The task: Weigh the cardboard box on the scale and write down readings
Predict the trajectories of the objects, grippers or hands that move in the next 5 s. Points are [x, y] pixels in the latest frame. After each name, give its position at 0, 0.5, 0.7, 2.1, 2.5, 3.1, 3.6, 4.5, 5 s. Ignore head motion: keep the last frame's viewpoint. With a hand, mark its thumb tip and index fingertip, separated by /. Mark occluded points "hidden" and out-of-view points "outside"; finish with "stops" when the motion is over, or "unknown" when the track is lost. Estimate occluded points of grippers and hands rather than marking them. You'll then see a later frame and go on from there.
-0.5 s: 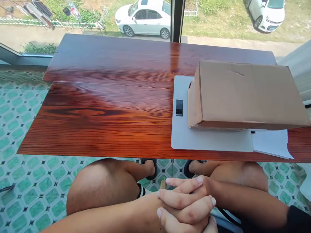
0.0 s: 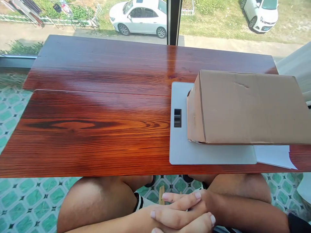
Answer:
left hand: [167, 189]/[152, 211] [165, 196]/[151, 200] [173, 188]/[161, 192] [171, 197]/[161, 193] [167, 197]/[153, 204] [168, 189]/[151, 204] [168, 191]/[155, 202] [166, 186]/[155, 186] [164, 185]/[160, 182]

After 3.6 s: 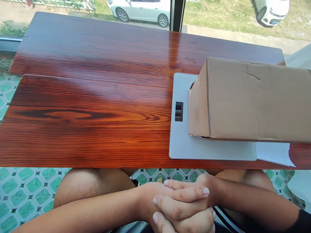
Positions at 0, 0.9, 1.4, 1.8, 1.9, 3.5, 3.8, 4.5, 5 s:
brown cardboard box: [254, 100] [254, 100] [254, 100] [254, 100] [254, 100] [254, 100] [254, 100] [243, 106] [246, 106]
left hand: [167, 185]/[153, 195] [165, 180]/[154, 180] [163, 179]/[158, 176] [157, 180]/[164, 175] [142, 189]/[155, 186] [176, 165]/[174, 144] [252, 218]/[306, 221] [209, 123]/[195, 90] [216, 127]/[210, 95]
right hand: [192, 185]/[187, 173] [173, 200]/[209, 194] [188, 160]/[199, 174] [192, 166]/[199, 182] [204, 179]/[205, 192] [164, 165]/[170, 151] unknown

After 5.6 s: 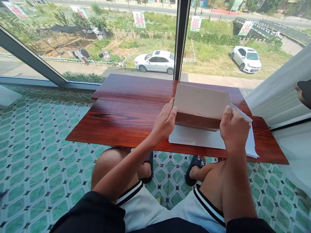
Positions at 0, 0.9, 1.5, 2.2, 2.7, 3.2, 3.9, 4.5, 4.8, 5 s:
brown cardboard box: [201, 107] [157, 94] [145, 100] [144, 104] [143, 108] [141, 108] [147, 109] stops
left hand: [175, 107]/[177, 98] [125, 91]/[127, 83] [116, 95]/[118, 90] [117, 100]/[117, 98] [117, 105]/[115, 104] [116, 107]/[114, 107] [137, 109]/[145, 95] [210, 177]/[217, 175] [236, 175]/[239, 171] [240, 171]/[244, 169]
right hand: [228, 106]/[223, 113] [165, 117]/[185, 104] [159, 122]/[170, 108] [155, 123]/[171, 107] [154, 128]/[169, 105] [153, 130]/[167, 104] [177, 125]/[175, 115] [222, 117]/[222, 119] [238, 116]/[238, 119] [235, 117]/[237, 119]

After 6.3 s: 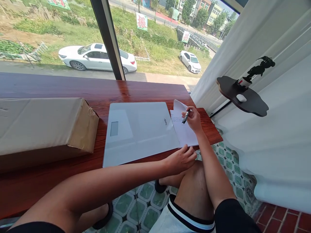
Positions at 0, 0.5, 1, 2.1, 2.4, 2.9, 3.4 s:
black pen: [187, 116] [199, 118] [198, 118] [196, 117] [197, 118] [198, 117] [190, 123]
right hand: [184, 112]/[186, 112] [188, 113]/[189, 119] [185, 113]/[188, 120] [185, 114]/[188, 120] [185, 114]/[188, 120] [188, 113]/[190, 120] [185, 116]/[183, 115]

